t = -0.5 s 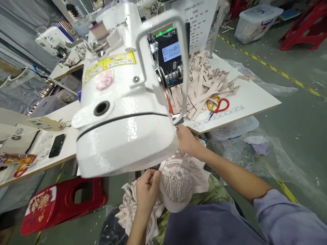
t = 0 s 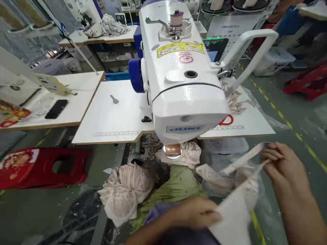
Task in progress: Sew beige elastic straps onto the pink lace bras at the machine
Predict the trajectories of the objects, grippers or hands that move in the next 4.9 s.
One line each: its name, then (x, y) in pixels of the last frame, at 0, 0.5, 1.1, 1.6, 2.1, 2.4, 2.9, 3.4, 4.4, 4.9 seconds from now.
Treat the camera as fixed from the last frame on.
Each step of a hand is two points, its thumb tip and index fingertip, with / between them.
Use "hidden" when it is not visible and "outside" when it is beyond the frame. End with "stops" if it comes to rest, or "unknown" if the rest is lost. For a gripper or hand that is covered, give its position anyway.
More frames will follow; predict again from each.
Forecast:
pink lace bra: (235, 201) (178, 165) (176, 181) (184, 185) (189, 192) (181, 186) (174, 187) (183, 176) (182, 176) (183, 167)
beige elastic strap: (244, 159) (214, 164) (179, 171) (179, 167) (178, 172) (177, 171) (174, 174) (180, 160) (183, 163) (178, 151)
left hand: (223, 217)/(211, 223) (148, 158)/(150, 160) (176, 171)/(177, 173) (176, 172)/(179, 172) (175, 175)/(178, 178) (176, 169)/(174, 170) (171, 166)/(171, 173) (176, 169)/(180, 169) (177, 160)/(175, 167) (164, 157)/(174, 151)

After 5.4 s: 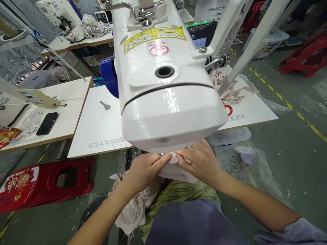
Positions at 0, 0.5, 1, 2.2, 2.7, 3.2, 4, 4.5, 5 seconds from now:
pink lace bra: (178, 171) (185, 173) hidden (184, 167) (166, 202) (168, 182) (178, 183) (190, 177) (186, 182)
beige elastic strap: (173, 157) hidden hidden hidden (161, 167) (164, 167) (168, 168) (174, 171) (168, 170)
red and yellow scissors: (228, 110) (228, 110) (228, 110) (228, 110) (228, 110) (228, 110) (228, 110) (220, 112) (205, 139)
left hand: (157, 161)/(170, 155) (165, 165)/(173, 156) (166, 166)/(171, 156) (162, 161)/(160, 166) (153, 180)/(152, 182) (169, 166)/(168, 169) (165, 166)/(166, 174) (170, 169)/(166, 181) (168, 168)/(170, 173)
right hand: (179, 152)/(173, 151) (183, 154)/(176, 144) (178, 142)/(168, 140) (180, 146)/(173, 135) (167, 194)/(164, 191) (161, 173)/(164, 173) (169, 171)/(164, 173) (224, 114)/(214, 112) unknown

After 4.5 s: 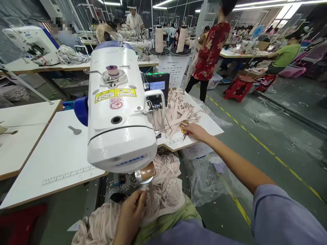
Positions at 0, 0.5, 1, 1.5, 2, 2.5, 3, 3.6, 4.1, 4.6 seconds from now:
pink lace bra: (166, 195) (160, 201) (148, 209) (144, 208) (144, 207) (158, 199) (164, 190) (165, 184) (168, 188) (163, 185)
beige elastic strap: (150, 192) (143, 192) (139, 193) (138, 189) (136, 189) (142, 201) (165, 193) hidden hidden hidden
red and yellow scissors: (184, 131) (175, 156) (159, 201) (161, 203) (162, 203) (186, 139) (190, 133) stops
left hand: (145, 191)/(143, 206) (142, 189)/(145, 195) (141, 193)/(145, 196) (137, 189)/(139, 199) (136, 188)/(136, 199) (133, 192)/(140, 189) (157, 201)/(156, 212) (148, 183)/(151, 176) (143, 182)/(145, 173) (142, 183)/(143, 174)

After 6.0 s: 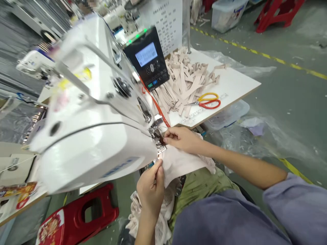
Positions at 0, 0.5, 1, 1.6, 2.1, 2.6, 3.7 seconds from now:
pink lace bra: (181, 163) (185, 183) (190, 183) (192, 178) (188, 180) (219, 198) (188, 215)
beige elastic strap: (160, 154) (174, 154) (186, 165) (200, 168) hidden hidden hidden
beige elastic strap: hidden hidden hidden hidden hidden (176, 93) (184, 177)
left hand: (160, 168)/(162, 161) (162, 182)/(167, 175) (166, 190)/(170, 188) (163, 192)/(167, 190) unknown
right hand: (164, 140)/(166, 142) (175, 161)/(177, 162) (194, 167)/(193, 167) (205, 157)/(205, 155) (227, 183)/(231, 176) (177, 95)/(178, 94) (179, 167)/(179, 168)

